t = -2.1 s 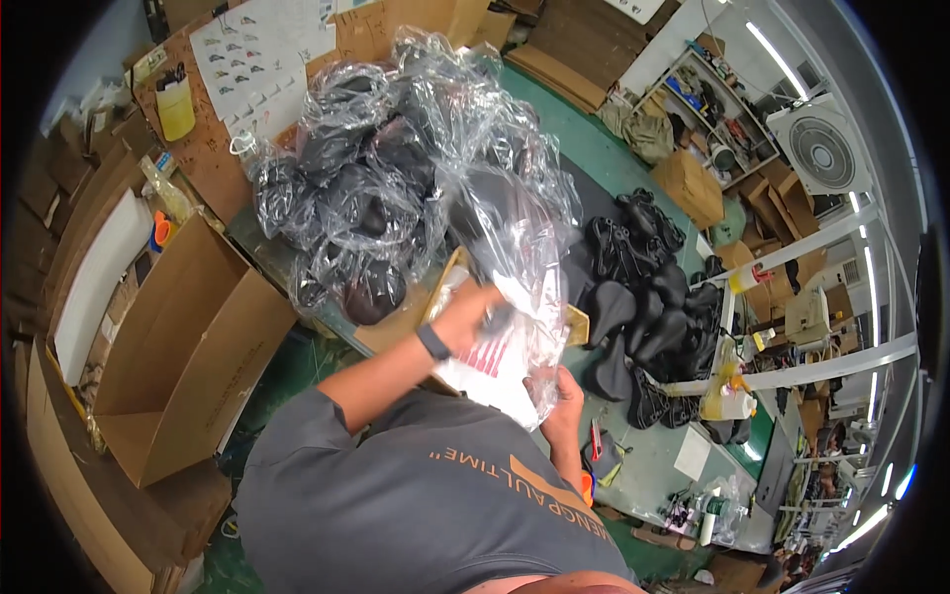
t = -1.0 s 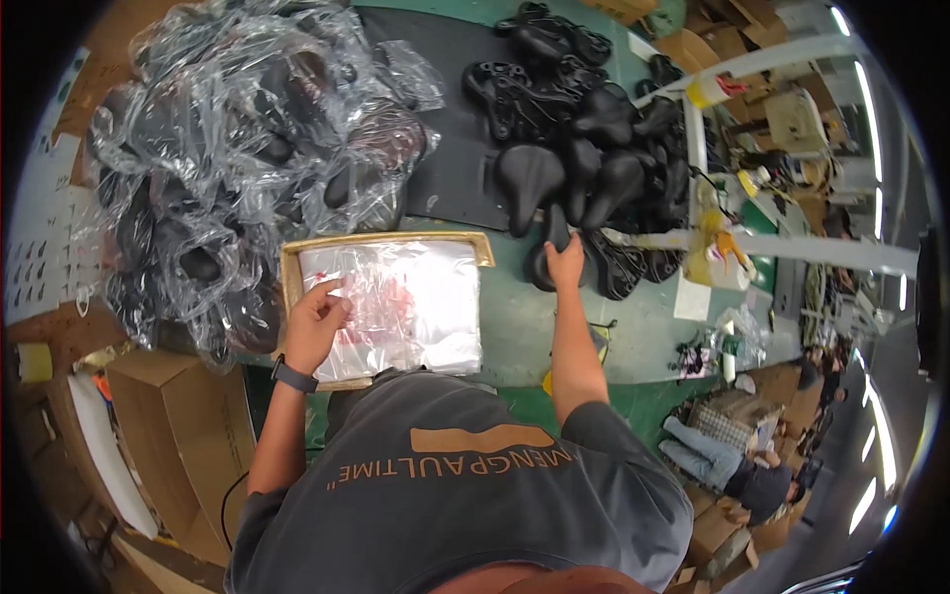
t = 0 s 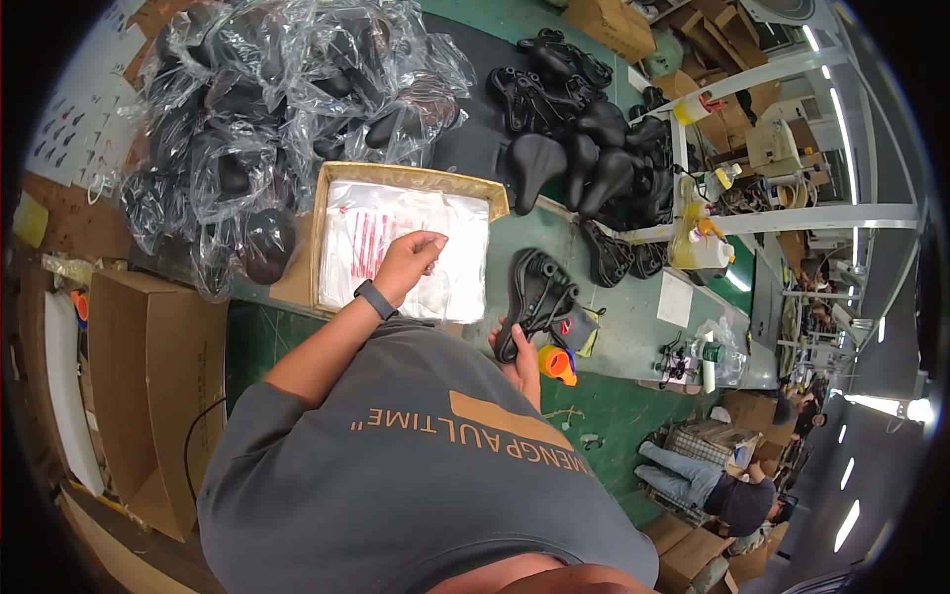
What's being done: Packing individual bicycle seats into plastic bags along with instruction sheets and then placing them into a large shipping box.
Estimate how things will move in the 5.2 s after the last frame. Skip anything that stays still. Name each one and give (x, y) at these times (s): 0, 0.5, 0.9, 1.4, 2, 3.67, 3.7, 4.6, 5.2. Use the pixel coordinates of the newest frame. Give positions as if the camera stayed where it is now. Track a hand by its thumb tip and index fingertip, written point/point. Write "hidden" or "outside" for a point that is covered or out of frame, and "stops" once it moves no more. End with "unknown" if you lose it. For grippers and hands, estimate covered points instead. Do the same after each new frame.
black bicycle seat: (536, 297) (497, 278) (473, 247) outside hidden hidden hidden hidden hidden
black bicycle seat: hidden hidden hidden hidden hidden (489, 250) (477, 249) (290, 197) hidden
clear plastic bag: (404, 252) (397, 288) (476, 250) outside hidden hidden hidden hidden hidden
clear plastic bag: hidden hidden hidden hidden (438, 244) (416, 250) (409, 254) (258, 205) hidden
left hand: (443, 243)/(447, 243) (356, 222)/(373, 222) (437, 341)/(438, 343) (234, 17)/(238, 9) (497, 336)/(508, 326) (447, 296)/(449, 303) (446, 307)/(449, 314) (281, 309)/(262, 269) (288, 119)/(298, 116)
right hand: (517, 323)/(502, 323) (484, 351)/(480, 315) (457, 310)/(463, 283) (501, 318)/(518, 276) (513, 343)/(525, 320) (499, 312)/(479, 298) (485, 310)/(465, 300) (327, 264)/(342, 231) (434, 324)/(444, 283)

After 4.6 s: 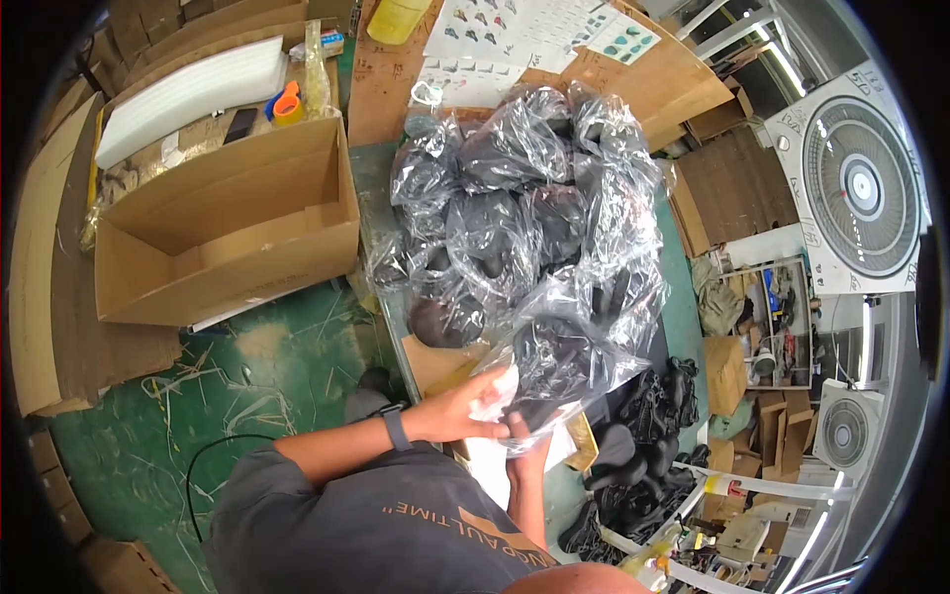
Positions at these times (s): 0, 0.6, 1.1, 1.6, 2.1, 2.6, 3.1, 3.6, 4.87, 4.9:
black bicycle seat: (580, 530) (580, 530) (580, 530) (583, 526) (532, 499) (555, 525) (554, 459) (514, 425) hidden hidden
clear plastic bag: hidden (523, 427) (515, 424) (498, 416) (497, 416) (516, 436) (522, 432) (515, 429) hidden hidden
left hand: (500, 426)/(506, 385) (585, 308)/(588, 313) (524, 468)/(517, 457) (510, 451)/(502, 443) (514, 450)/(503, 443) (529, 453)/(522, 455) (518, 465)/(515, 471) (531, 443)/(525, 446) (511, 457)/(506, 447) (511, 457)/(505, 447)
right hand: (514, 414)/(530, 399) (500, 493)/(526, 477) (531, 532)/(547, 530) (595, 504)/(593, 508) (530, 514)/(512, 503) (538, 557)/(531, 536) (536, 490)/(535, 479) (500, 473)/(543, 449) (523, 508)/(537, 503) (533, 504)/(544, 500)

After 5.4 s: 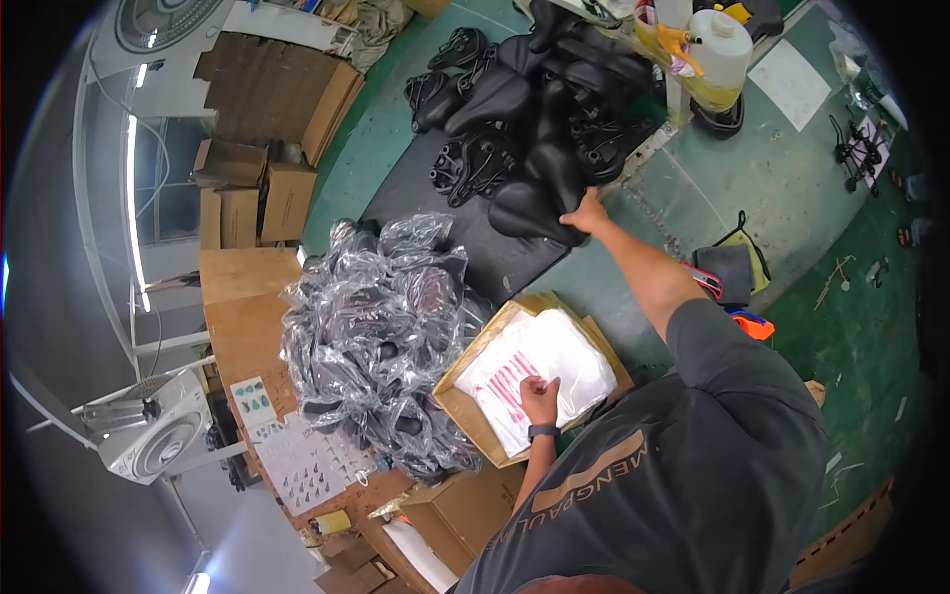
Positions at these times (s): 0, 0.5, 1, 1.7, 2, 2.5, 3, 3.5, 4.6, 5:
black bicycle seat: (558, 178) (624, 280) (614, 287) (507, 442) (523, 444) (466, 423) (293, 443) hidden hidden hidden
black bicycle seat: (606, 148) (606, 148) (606, 148) (606, 148) (606, 148) (606, 148) (606, 148) (606, 148) (628, 253) (637, 275)
clear plastic bag: (531, 376) (532, 367) (527, 381) (496, 414) (508, 410) (476, 431) (299, 416) hidden hidden hidden
left hand: (554, 377)/(543, 379) (539, 373)/(526, 370) (513, 420)/(506, 417) (555, 414)/(555, 410) (454, 437)/(459, 434) (501, 505)/(506, 500) (310, 436)/(310, 422) (563, 378)/(563, 374) (570, 351)/(569, 358) (563, 349)/(567, 353)
right hand: (564, 216)/(592, 186) (646, 303)/(663, 251) (624, 309)/(652, 262) (547, 440)/(550, 415) (574, 445)/(565, 424) (514, 427)/(508, 384) (483, 481)/(452, 452) (657, 378)/(659, 336) (622, 303)/(617, 285) (706, 270)/(707, 259)

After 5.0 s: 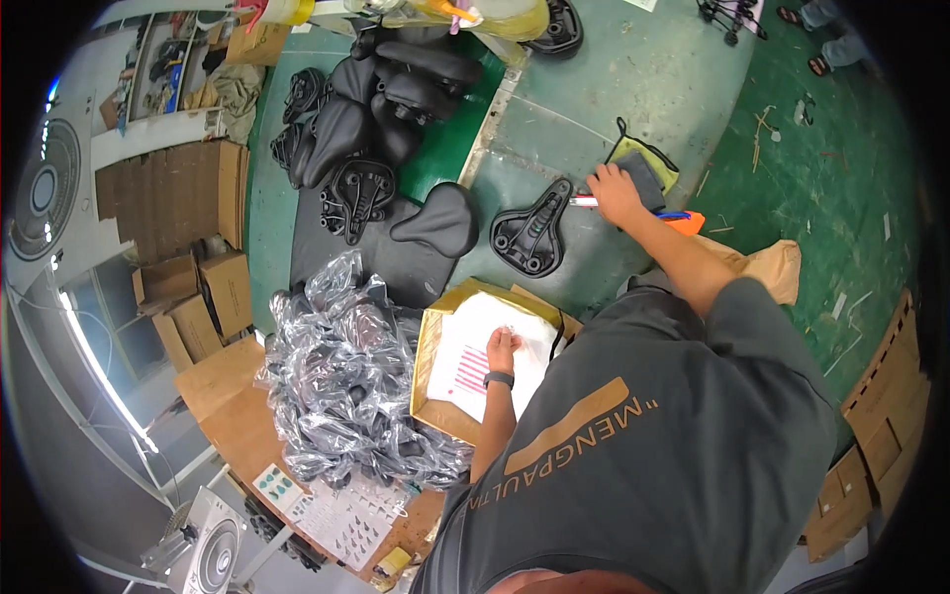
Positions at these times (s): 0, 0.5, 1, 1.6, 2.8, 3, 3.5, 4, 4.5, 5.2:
black bicycle seat: (531, 233) (531, 233) (531, 233) (541, 275) (425, 490) (441, 490) (443, 481) (356, 503) hidden hidden
clear plastic bag: (487, 356) (487, 356) (487, 356) (488, 361) (448, 447) (477, 457) (445, 476) (354, 482) hidden hidden
clear plastic bag: hidden hidden hidden hidden hidden hidden hidden hidden (466, 397) (491, 367)
red utility knife: (588, 200) (576, 118) stops
gray and yellow cloth: (640, 174) (580, 93) stops
orange tape dispenser: (681, 224) (670, 231) (647, 102) stops
left hand: (505, 327)/(511, 328) (503, 321)/(511, 323) (505, 325)/(508, 334) (505, 348)/(506, 346) (469, 456)/(467, 452) (485, 461)/(478, 451) (453, 519)/(460, 516) (369, 499)/(363, 485) (451, 403)/(443, 399) (506, 337)/(500, 339)
right hand: (601, 192)/(597, 182) (684, 224)/(709, 226) (596, 157)/(603, 151) (574, 295)/(575, 282) (483, 464)/(465, 437) (483, 465)/(479, 445) (486, 453)/(439, 434) (472, 477)/(435, 473) (616, 309)/(600, 269) (440, 245)/(414, 217)

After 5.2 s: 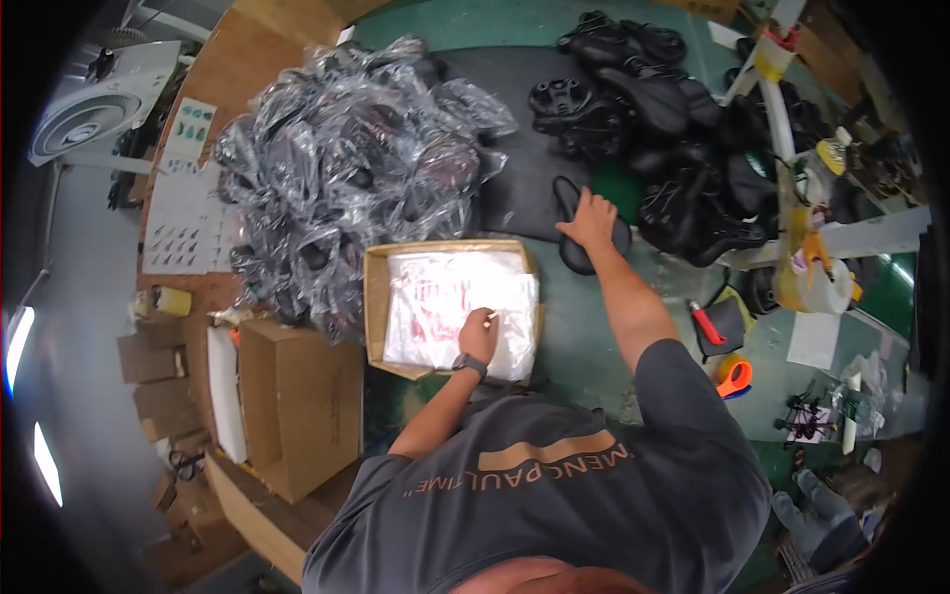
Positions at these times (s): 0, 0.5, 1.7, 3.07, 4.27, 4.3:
black bicycle seat: (588, 230) (602, 365) (361, 309) hidden hidden hidden
clear plastic bag: (457, 312) (462, 306) (348, 362) hidden hidden hidden
clear plastic bag: hidden hidden hidden (440, 312) (461, 308) (459, 307)
left hand: (496, 317)/(491, 311) (504, 308)/(504, 306) (333, 366)/(345, 363) (319, 185)/(315, 179) (514, 316)/(507, 307) (514, 321)/(507, 310)
right hand: (566, 222)/(588, 190) (606, 401)/(630, 384) (372, 356)/(382, 344) (481, 401)/(497, 369) (621, 376)/(637, 355) (614, 386)/(627, 365)

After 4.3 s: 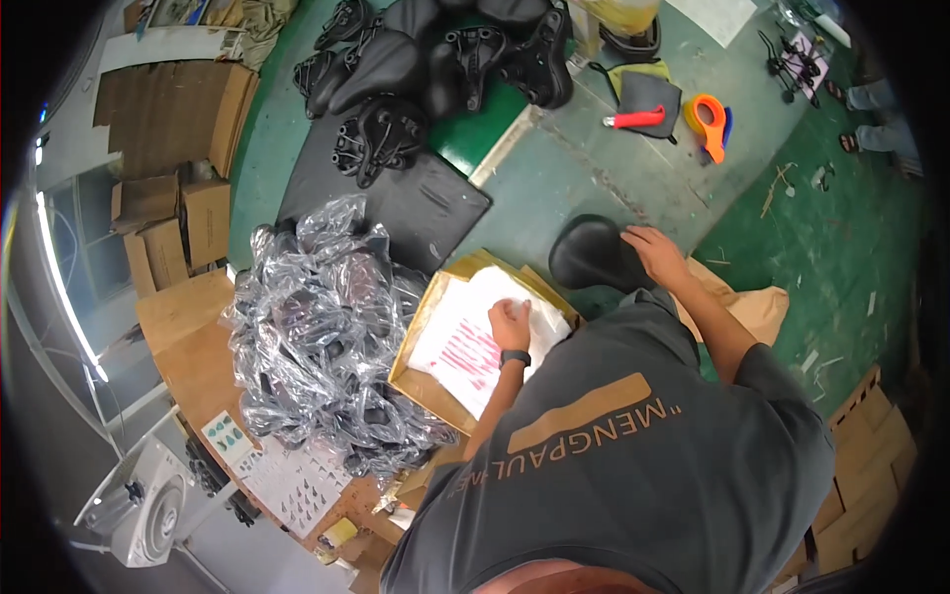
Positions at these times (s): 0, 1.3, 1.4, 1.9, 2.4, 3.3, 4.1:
black bicycle seat: (597, 255) (464, 366) (451, 369) (479, 356) (330, 322) hidden hidden
black bicycle seat: (540, 65) (540, 65) (540, 65) (540, 65) (540, 65) (546, 188) (517, 308)
clear plastic bag: (482, 340) (460, 447) (438, 451) (459, 421) (331, 319) hidden hidden
clear plastic bag: hidden hidden hidden hidden (470, 360) (478, 344) (454, 398)
left hand: (524, 302)/(512, 301) (460, 451)/(462, 443) (438, 472)/(436, 465) (505, 478)/(509, 471) (358, 349)/(361, 349) (510, 297)/(510, 304) (479, 373)/(486, 364)
right hand: (638, 253)/(624, 230) (500, 392)/(499, 373) (492, 393)/(491, 382) (517, 397)/(498, 343) (551, 284)/(542, 245) (584, 235)/(558, 212) (554, 373)/(537, 339)

